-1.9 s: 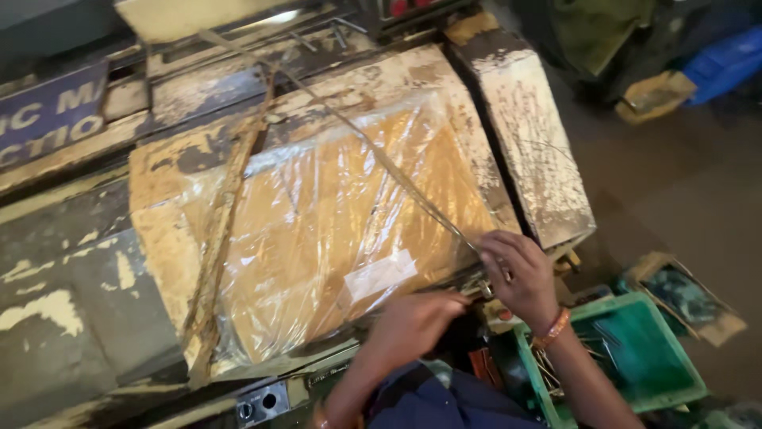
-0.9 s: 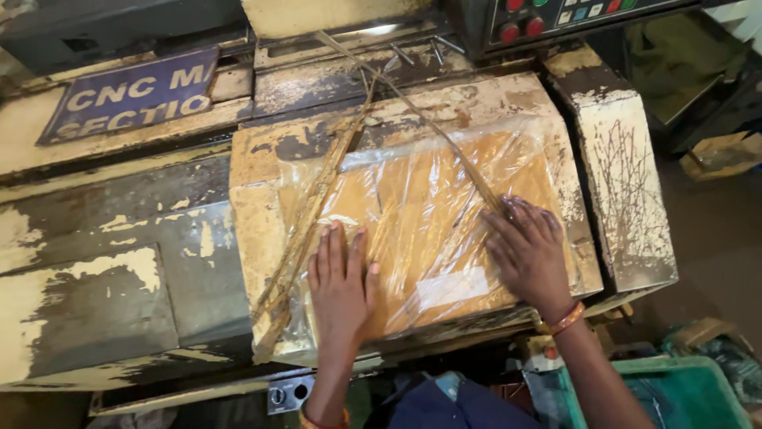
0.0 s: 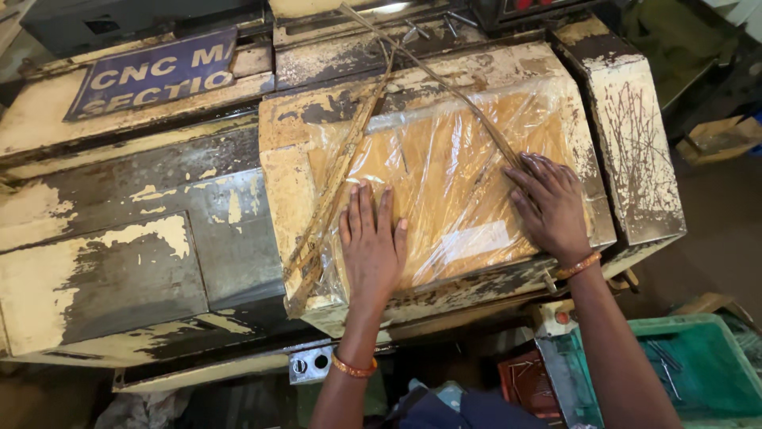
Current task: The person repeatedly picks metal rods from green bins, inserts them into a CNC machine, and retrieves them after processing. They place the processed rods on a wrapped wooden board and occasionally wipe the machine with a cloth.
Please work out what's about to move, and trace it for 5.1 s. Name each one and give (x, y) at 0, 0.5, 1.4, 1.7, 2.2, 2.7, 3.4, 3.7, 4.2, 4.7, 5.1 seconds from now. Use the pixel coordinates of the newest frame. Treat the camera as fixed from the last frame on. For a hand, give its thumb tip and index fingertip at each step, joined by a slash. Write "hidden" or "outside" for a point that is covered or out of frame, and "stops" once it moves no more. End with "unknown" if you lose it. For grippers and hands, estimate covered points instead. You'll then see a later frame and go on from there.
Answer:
left hand: (402, 220)/(383, 186) (402, 217)/(384, 185) (398, 222)/(382, 189) (395, 222)/(379, 189) (387, 221)/(374, 189) stops

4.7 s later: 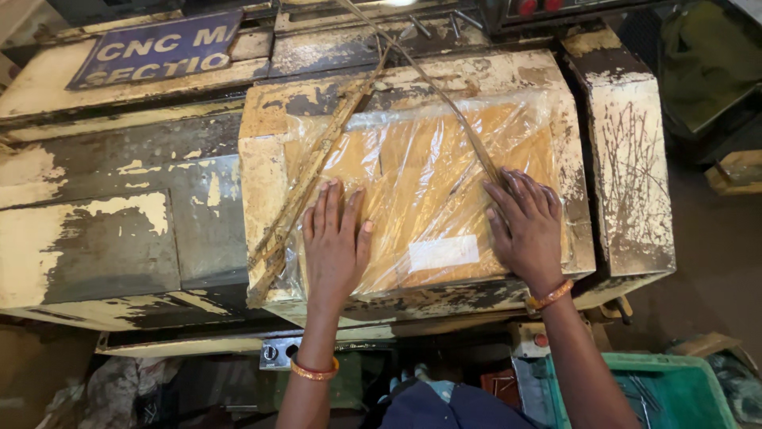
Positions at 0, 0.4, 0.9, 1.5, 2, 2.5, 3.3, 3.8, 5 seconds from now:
sliding machine door with plastic-wrapped board: (418, 191) (418, 191) (418, 191) (418, 191) (418, 191) (418, 191) (418, 191) (380, 199) (212, 222)
short steel rod: hidden hidden hidden hidden hidden hidden outside (602, 377) (419, 247)
left hand: (367, 221)/(357, 188) (369, 222)/(359, 189) (378, 221)/(366, 187) (445, 281)/(441, 239) outside outside (543, 320)/(545, 322) (537, 318)/(531, 320) (356, 329)/(349, 345)
right hand: (491, 212)/(488, 182) (491, 210)/(489, 181) (498, 208)/(494, 179) (494, 244)/(495, 213) outside outside outside (610, 394)/(602, 371) (425, 220)/(411, 224)

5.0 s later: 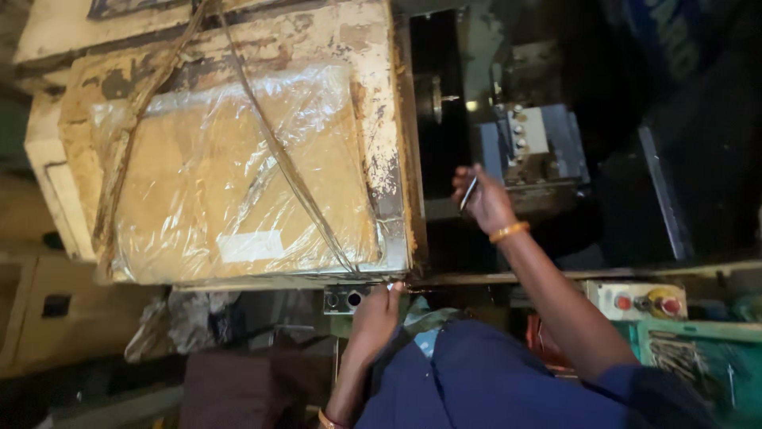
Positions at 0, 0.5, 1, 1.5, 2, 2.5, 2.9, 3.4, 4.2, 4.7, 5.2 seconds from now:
short steel rod: (450, 98) (447, 108) (452, 134) (593, 312) hidden hidden hidden hidden hidden hidden hidden
short steel rod: (468, 193) (466, 123) (452, 156) (453, 143) (455, 130) (456, 116) (446, 109) (435, 110) (446, 107) stops
left hand: (397, 285)/(390, 299) (389, 301)/(385, 307) (383, 300)/(381, 301) (382, 301)/(380, 312) (390, 294)/(380, 310) (381, 302)/(376, 309) (379, 308)/(376, 313) (379, 306)/(375, 312) (348, 318)/(342, 318) (366, 343)/(342, 319) (345, 323)/(343, 313)
right hand: (477, 162)/(460, 166) (456, 98)/(452, 110) (466, 124)/(456, 127) (586, 316)/(594, 321) (534, 289)/(534, 279) (473, 114)/(464, 106) (460, 100)/(454, 98) (441, 108)/(438, 107) (452, 95)/(455, 111) stops

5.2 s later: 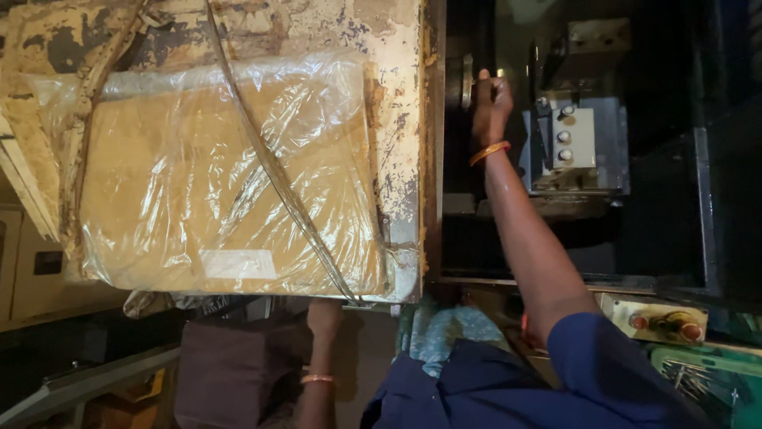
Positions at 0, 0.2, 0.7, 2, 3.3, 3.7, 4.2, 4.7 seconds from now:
sliding machine door with plastic-wrapped board: (226, 179) (226, 179) (226, 179) (260, 156) (547, 169) (544, 175) stops
left hand: (343, 301)/(341, 290) (327, 289)/(325, 286) (344, 288)/(335, 286) (395, 287)/(411, 300) (607, 265)/(610, 284) (596, 263)/(602, 266) (562, 293)/(571, 300) (531, 276)/(562, 290)
right hand: (486, 65)/(483, 87) (484, 67)/(482, 86) (479, 62)/(470, 75) (575, 334)/(580, 315) outside outside outside (521, 350)/(526, 329)

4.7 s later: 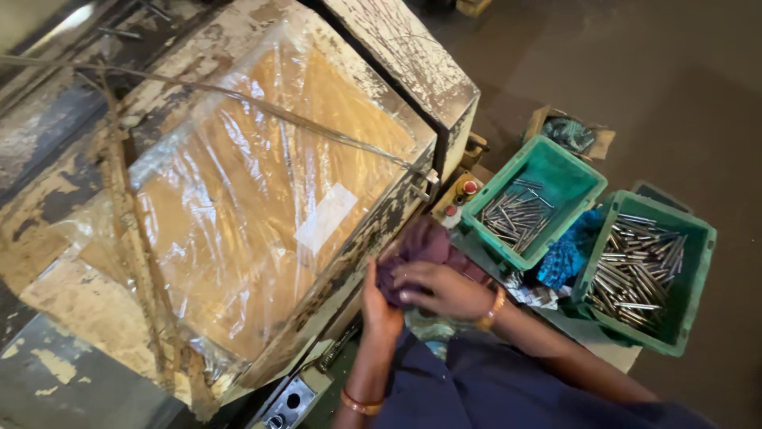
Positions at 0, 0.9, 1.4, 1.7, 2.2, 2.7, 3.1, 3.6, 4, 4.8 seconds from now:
purple cloth: (419, 256) (381, 342) (418, 307) (475, 312) (414, 322) (399, 310) (458, 293) (523, 284) (601, 259) (576, 234)
black mobile phone: hidden hidden hidden hidden hidden hidden (524, 280) (538, 271) (541, 270) (548, 268)
left hand: (370, 254)/(396, 241) (387, 295)/(401, 295) (400, 299)/(419, 281) (364, 307)/(381, 306) (402, 304)/(412, 284) (370, 293)/(386, 300) (419, 286)/(427, 290) (486, 285)/(484, 288) (537, 260)/(529, 244) (445, 277)/(453, 275)
right hand: (403, 298)/(395, 283) (401, 350)/(390, 326) (424, 292)/(412, 263) (482, 282)/(475, 279) (419, 305)/(405, 288) (539, 308)/(538, 300) (525, 286)/(531, 278) (552, 288)/(553, 283) (560, 297)/(554, 267) (525, 287)/(533, 264)

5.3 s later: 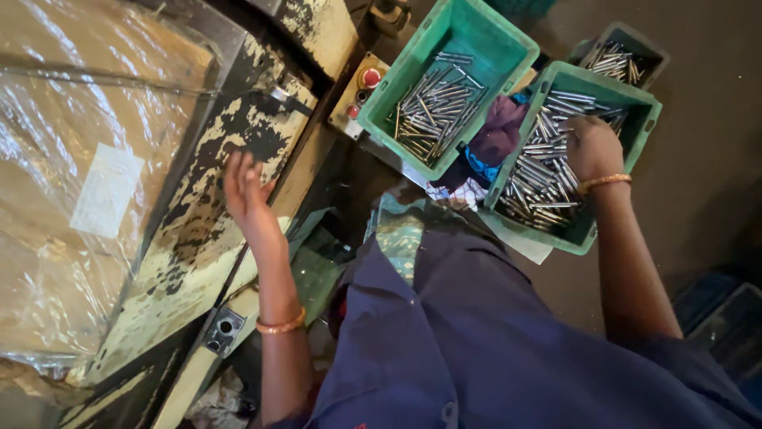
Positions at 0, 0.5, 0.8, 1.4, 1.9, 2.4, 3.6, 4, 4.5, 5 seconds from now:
sliding machine door with plastic-wrapped board: (42, 179) (42, 179) (42, 179) (42, 179) outside outside outside stops
short steel rod: hidden hidden hidden hidden hidden hidden (65, 107) (75, 109) (107, 113) (374, 118)
short steel rod: hidden hidden (531, 117) (413, 169) (375, 220) (323, 211) (190, 161) (114, 109) (151, 135) hidden
left hand: (251, 171)/(235, 152) (271, 114)/(273, 101) (288, 94)/(299, 93) (304, 51)/(326, 48) (337, 74)/(335, 49) (284, 178)/(281, 168) (228, 297)/(245, 301) (227, 305)/(240, 305) (217, 312)/(233, 308) (214, 311)/(231, 312)
right hand: (567, 129)/(563, 125) (562, 121)/(563, 114) (562, 105)/(554, 112) (427, 171)/(411, 158) (380, 227)/(372, 218) (326, 208)/(318, 207) (161, 133)/(161, 149) (75, 104)/(96, 112) (119, 94)/(114, 109) (394, 124)/(396, 123)

